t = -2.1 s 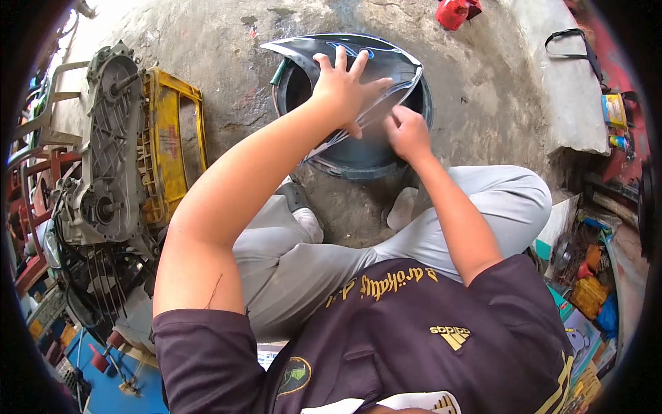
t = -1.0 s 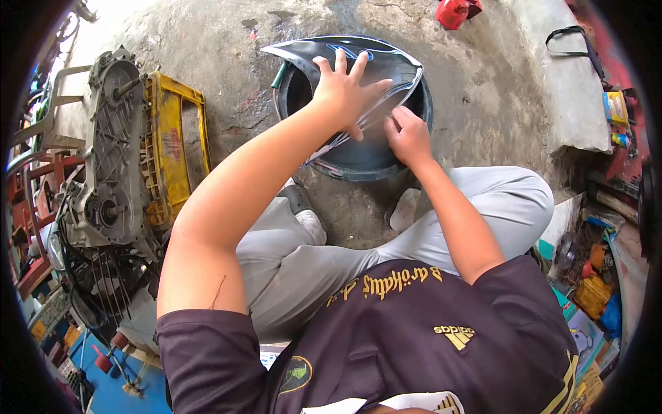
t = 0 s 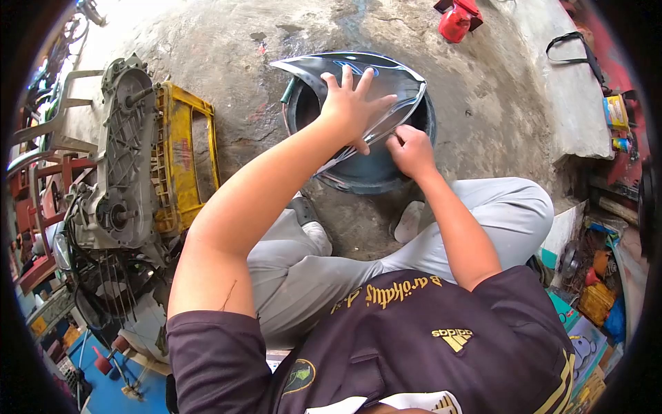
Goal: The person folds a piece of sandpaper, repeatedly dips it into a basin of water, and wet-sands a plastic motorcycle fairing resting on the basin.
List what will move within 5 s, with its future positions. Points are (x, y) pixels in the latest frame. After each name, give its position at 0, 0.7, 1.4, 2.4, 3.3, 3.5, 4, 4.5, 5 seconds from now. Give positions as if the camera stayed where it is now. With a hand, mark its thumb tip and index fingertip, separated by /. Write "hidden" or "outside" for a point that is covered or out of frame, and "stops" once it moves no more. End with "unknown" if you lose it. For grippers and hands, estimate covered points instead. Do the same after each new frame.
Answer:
small folded piece of sandpaper: (395, 135) (398, 129) (397, 131) (399, 128) (402, 125) (402, 126) (398, 131) (406, 123) (405, 121)
right hand: (390, 136)/(397, 140) (392, 130)/(400, 134) (393, 133)/(401, 137) (393, 128)/(400, 133) (398, 125)/(404, 131) (398, 127)/(403, 132) (396, 132)/(399, 133) (403, 124)/(405, 127) (399, 125)/(401, 135)

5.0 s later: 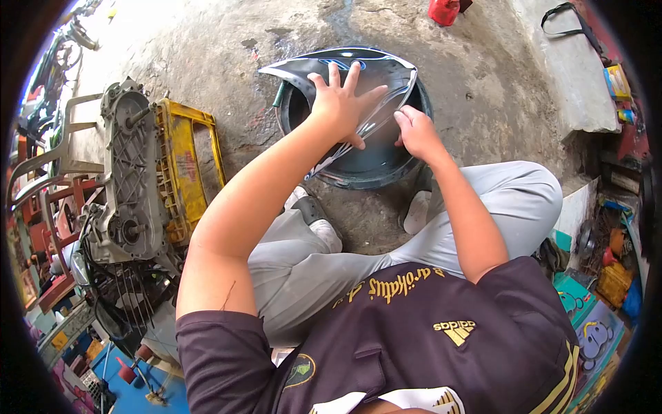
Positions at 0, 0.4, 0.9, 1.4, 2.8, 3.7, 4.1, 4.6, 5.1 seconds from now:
small folded piece of sandpaper: (399, 112) (399, 113) (397, 117) (397, 116) (400, 112) (401, 108) (397, 116) (395, 119) (390, 123)

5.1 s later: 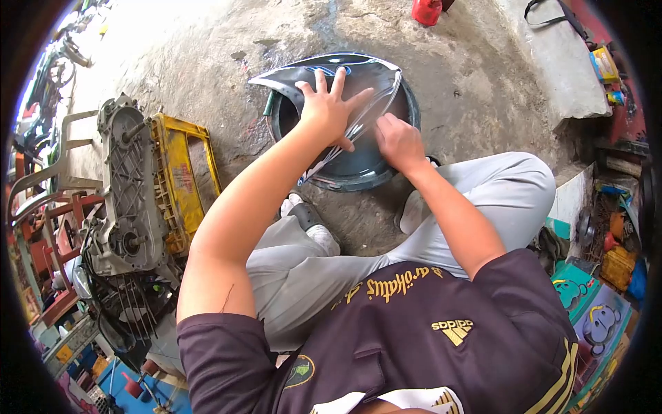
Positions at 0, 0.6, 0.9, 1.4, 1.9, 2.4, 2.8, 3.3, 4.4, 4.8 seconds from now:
small folded piece of sandpaper: (378, 124) (383, 120) (378, 127) (378, 124) (382, 119) (387, 115) (386, 116) (392, 107) stops
right hand: (378, 127)/(383, 129) (378, 121)/(386, 123) (374, 128)/(382, 129) (373, 126)/(382, 130) (377, 120)/(384, 126) (382, 116)/(384, 129) (382, 114)/(386, 127) (384, 105)/(388, 119) stops

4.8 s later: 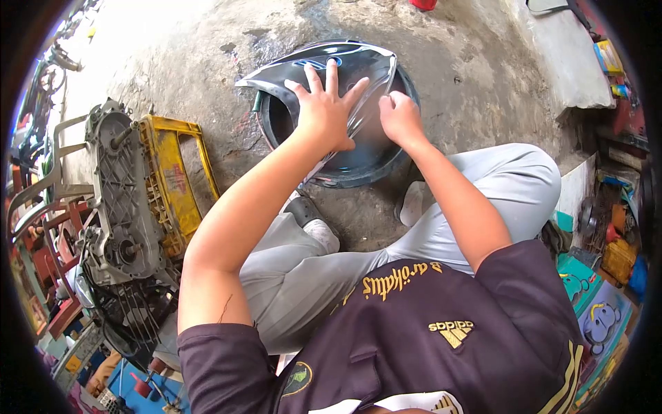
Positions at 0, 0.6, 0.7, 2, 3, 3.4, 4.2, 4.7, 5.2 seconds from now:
small folded piece of sandpaper: (389, 97) (389, 91) (392, 87) (387, 99) (376, 110) (383, 98) (382, 103) (386, 99) (381, 103)
right hand: (382, 96)/(386, 107) (383, 89)/(387, 100) (384, 89)/(387, 100) (381, 96)/(385, 107) (370, 109)/(378, 119) (378, 99)/(384, 109) (378, 105)/(384, 115) (383, 100)/(389, 107) (378, 101)/(384, 108)

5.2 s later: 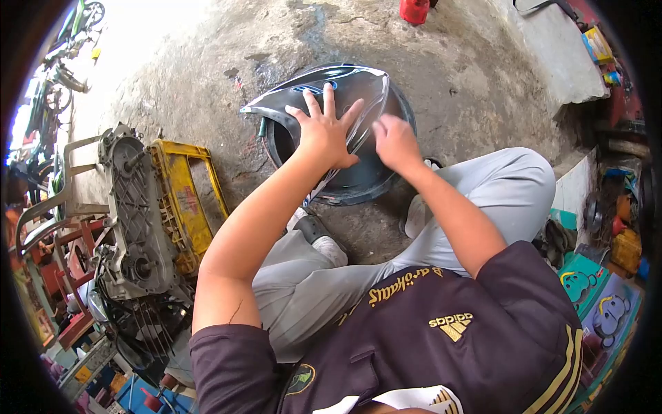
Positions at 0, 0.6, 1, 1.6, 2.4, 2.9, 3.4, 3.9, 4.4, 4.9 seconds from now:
right hand: (375, 121)/(381, 127) (377, 121)/(381, 126) (367, 133)/(372, 137) (376, 120)/(382, 121) (377, 120)/(384, 120) (379, 125)/(385, 126) (373, 134)/(378, 130) (379, 127)/(385, 126) (374, 134)/(379, 131) (376, 132)/(380, 130)

